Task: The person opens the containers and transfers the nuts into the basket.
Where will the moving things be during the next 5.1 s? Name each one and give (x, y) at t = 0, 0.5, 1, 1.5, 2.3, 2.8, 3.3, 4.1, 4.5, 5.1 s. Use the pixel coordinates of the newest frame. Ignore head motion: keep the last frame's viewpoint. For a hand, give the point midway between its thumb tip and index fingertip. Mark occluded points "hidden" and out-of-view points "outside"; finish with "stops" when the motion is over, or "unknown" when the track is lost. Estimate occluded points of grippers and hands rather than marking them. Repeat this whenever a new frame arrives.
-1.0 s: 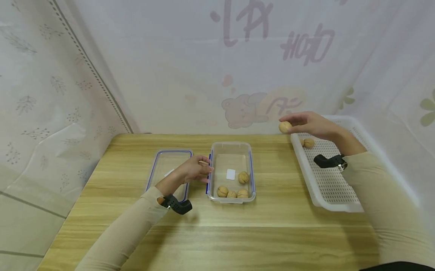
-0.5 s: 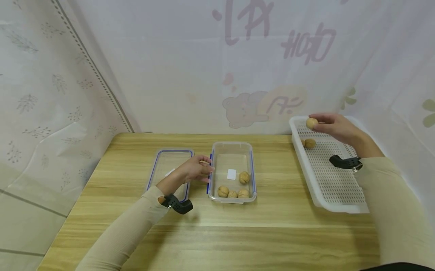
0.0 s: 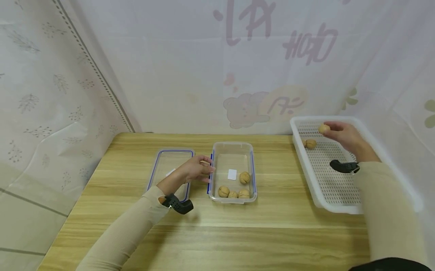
tan walnut: (324, 129) (325, 138) (321, 143) stops
right hand: (320, 127) (321, 137) (318, 141) (318, 140) (314, 126) (302, 125) (282, 127) (240, 142) (222, 157) (216, 180)

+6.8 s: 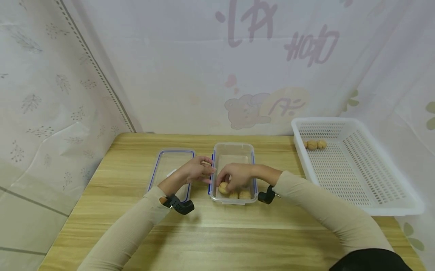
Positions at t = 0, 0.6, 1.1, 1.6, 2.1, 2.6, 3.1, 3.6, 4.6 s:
tan walnut: (224, 188) (237, 161) (269, 134) (306, 121) (324, 124) (332, 132) (332, 143) stops
right hand: (217, 190) (230, 161) (263, 133) (300, 119) (322, 122) (329, 131) (331, 141) (328, 141) (327, 132)

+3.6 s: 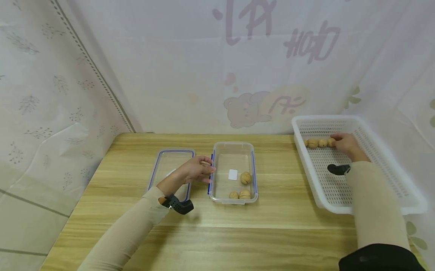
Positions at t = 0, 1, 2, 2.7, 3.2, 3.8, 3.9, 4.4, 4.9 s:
right hand: (329, 140) (328, 130) (309, 123) (280, 125) (254, 134) (229, 151) (226, 154) (225, 172) (235, 179)

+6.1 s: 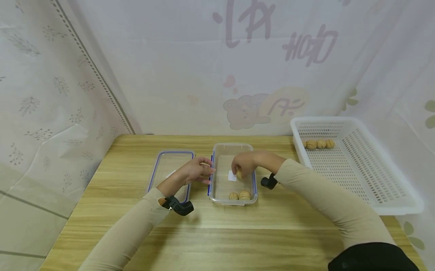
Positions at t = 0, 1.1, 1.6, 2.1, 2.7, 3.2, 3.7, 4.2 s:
tan walnut: (241, 173) (255, 143) (289, 130) (310, 136) (309, 150) stops
right hand: (236, 175) (249, 144) (285, 129) (305, 136) (305, 151) (303, 153) (301, 152) (305, 138)

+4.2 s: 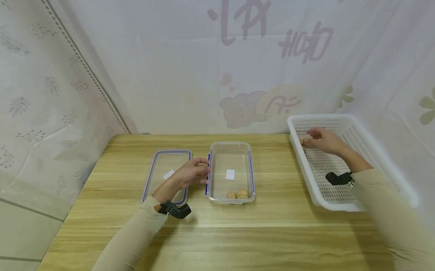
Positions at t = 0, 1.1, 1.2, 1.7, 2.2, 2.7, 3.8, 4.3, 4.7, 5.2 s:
tan walnut: (231, 195) (231, 195) (231, 195) (231, 195) (231, 195) (231, 195) (230, 195) (228, 190) (228, 177) (235, 163)
right hand: (302, 136) (270, 132) (265, 133) (243, 141) (223, 159) (215, 182) (226, 200) (222, 193) (221, 179) (228, 165)

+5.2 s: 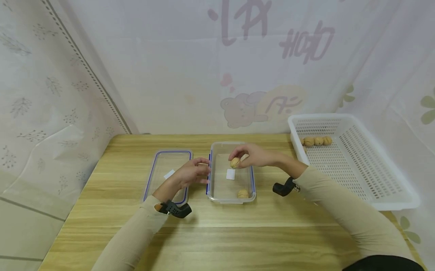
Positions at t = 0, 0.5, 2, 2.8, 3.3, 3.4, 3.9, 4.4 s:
tan walnut: (235, 163) (256, 144) (311, 138) (312, 150) stops
right hand: (228, 165) (248, 146) (309, 138) (307, 150) (307, 149) (307, 149) (315, 133) (308, 123)

